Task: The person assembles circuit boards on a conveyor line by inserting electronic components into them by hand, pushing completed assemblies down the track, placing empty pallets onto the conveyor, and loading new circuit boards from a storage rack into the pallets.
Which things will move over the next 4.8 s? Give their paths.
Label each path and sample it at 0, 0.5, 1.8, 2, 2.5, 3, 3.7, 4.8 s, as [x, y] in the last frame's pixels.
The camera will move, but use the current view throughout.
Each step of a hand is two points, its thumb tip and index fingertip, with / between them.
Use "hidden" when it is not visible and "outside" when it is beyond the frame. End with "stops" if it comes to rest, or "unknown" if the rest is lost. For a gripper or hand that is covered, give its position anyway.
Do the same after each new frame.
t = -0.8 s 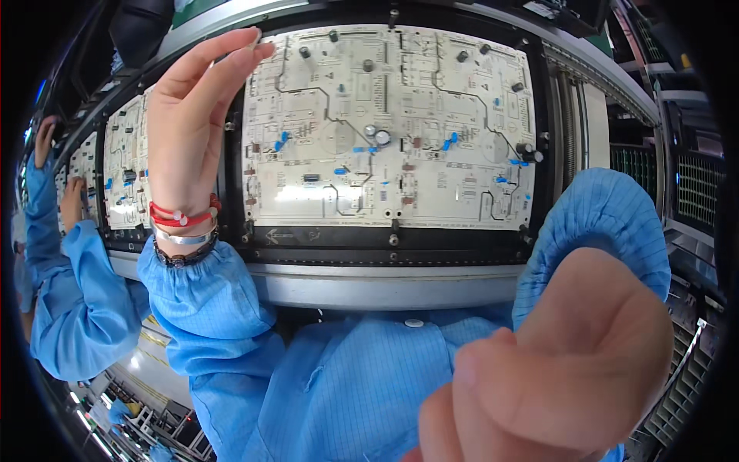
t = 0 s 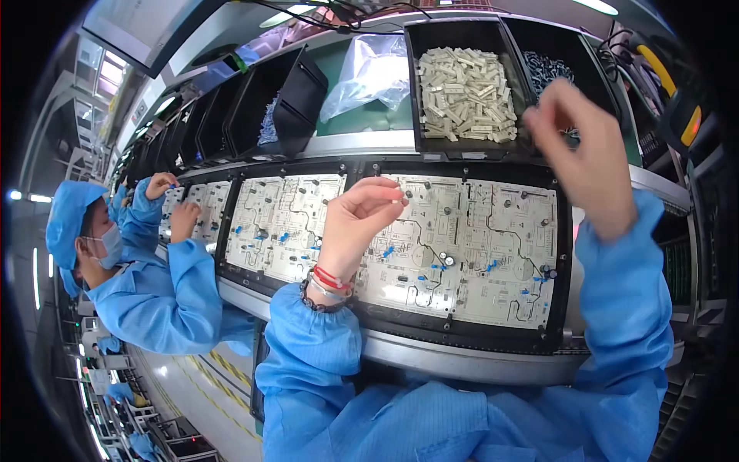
black pallet holding white circuit board: [457, 252] [457, 252] [457, 252] [457, 252] [457, 252] [457, 252] [457, 252] [467, 238]
white plastic connector: [402, 196] [462, 221] [442, 233] [442, 233] [442, 233] [442, 233] hidden hidden
small black electronic component: hidden hidden [609, 179] [604, 179] [577, 220] [543, 249] [489, 286] [436, 245]
left hand: [398, 211]/[401, 197] [454, 233]/[462, 212] [433, 241]/[444, 220] [438, 238]/[449, 221] [510, 160]/[513, 145] [496, 150]/[493, 141] [521, 207]/[520, 188] [510, 248]/[521, 228]
right hand: [542, 125]/[554, 131] [564, 132]/[558, 125] [616, 186]/[614, 179] [611, 186]/[606, 179] [584, 221]/[580, 210] [517, 284]/[515, 280] [502, 290]/[500, 282] [544, 322]/[543, 296]

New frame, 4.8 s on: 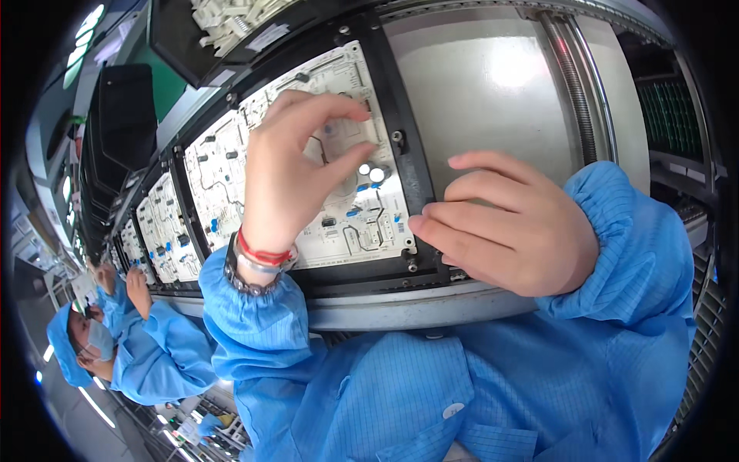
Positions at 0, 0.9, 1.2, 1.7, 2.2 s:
black pallet holding white circuit board: [289, 171] [256, 180] stops
empty black pallet: hidden hidden hidden [302, 269] [274, 288]
left hand: [360, 150]/[360, 115] [325, 158]/[321, 147] [235, 202]/[233, 197] [253, 278]/[255, 282] [250, 300]/[232, 305]
right hand: [451, 252]/[424, 222] [420, 190]/[406, 173] [390, 167]/[401, 149] [399, 98]/[424, 110] [382, 155]/[386, 139]

